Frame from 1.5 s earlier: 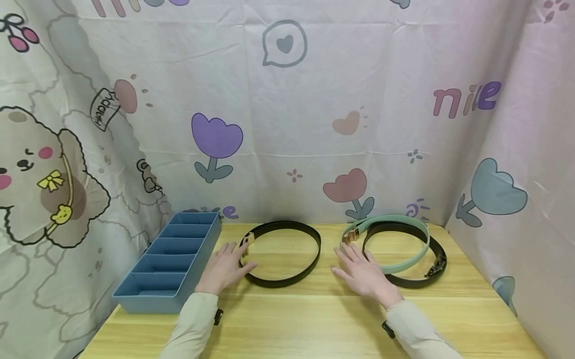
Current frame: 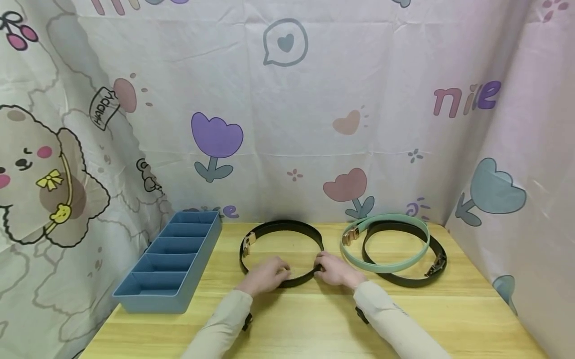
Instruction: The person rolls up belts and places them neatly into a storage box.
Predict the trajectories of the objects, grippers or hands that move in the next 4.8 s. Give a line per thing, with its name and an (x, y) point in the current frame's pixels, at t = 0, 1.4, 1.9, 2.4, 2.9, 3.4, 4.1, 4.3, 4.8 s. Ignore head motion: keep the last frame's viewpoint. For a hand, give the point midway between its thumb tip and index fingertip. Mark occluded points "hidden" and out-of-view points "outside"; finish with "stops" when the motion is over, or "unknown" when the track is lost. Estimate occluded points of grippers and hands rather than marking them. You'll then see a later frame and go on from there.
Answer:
black belt with gold buckle: (281, 253) (288, 261) (289, 261) (285, 263) (285, 258) (287, 259) (294, 255) stops
left hand: (284, 273) (259, 275) (250, 262) (240, 268) (247, 279) (254, 277) (244, 253) (245, 255) (249, 264)
right hand: (310, 275) (296, 291) (258, 289) (281, 278) (307, 267) (304, 270) (306, 291) (310, 287) (299, 289)

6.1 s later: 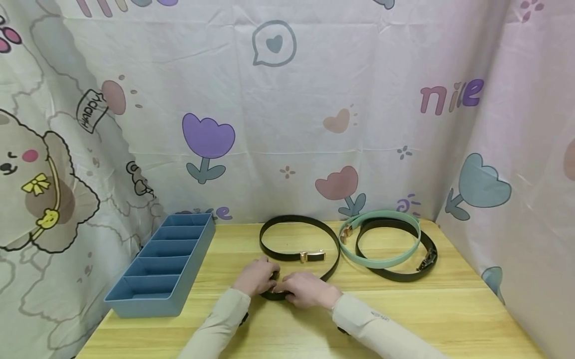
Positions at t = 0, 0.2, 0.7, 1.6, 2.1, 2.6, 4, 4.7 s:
left hand: (269, 284) (268, 286) (269, 288) (276, 288) (277, 300) (279, 301) (283, 302) (286, 307)
right hand: (275, 300) (275, 307) (274, 307) (276, 296) (279, 301) (279, 301) (286, 303) (288, 307)

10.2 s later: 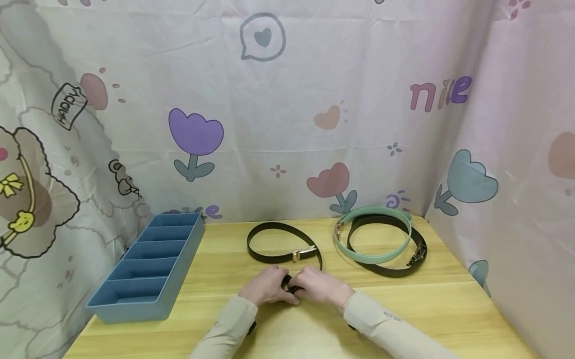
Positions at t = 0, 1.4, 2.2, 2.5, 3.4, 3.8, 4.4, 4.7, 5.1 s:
black belt with gold buckle: (286, 258) (287, 262) (287, 262) (289, 263) (291, 265) (293, 265) stops

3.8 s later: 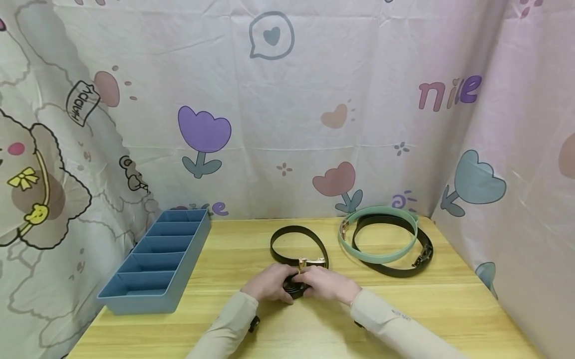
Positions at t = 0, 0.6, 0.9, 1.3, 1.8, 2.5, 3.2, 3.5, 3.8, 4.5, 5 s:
left hand: (291, 297) (291, 295) (292, 294) (291, 293) (292, 294) (292, 295) (293, 296) (292, 296) (292, 295) (292, 294) (293, 275)

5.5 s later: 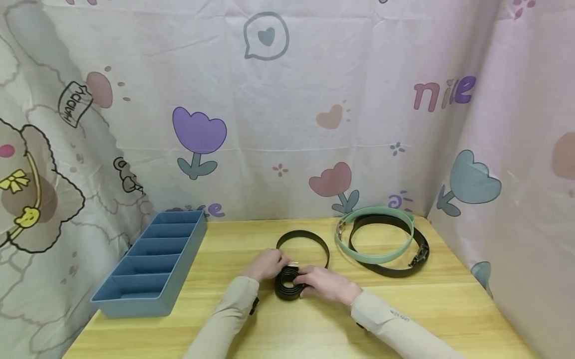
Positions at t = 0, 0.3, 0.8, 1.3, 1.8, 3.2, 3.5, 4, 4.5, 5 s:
black belt with gold buckle: (299, 267) (295, 267) (291, 267) (287, 267) (291, 265) stops
left hand: (279, 265) (260, 262) (256, 268) (266, 267) (291, 290) stops

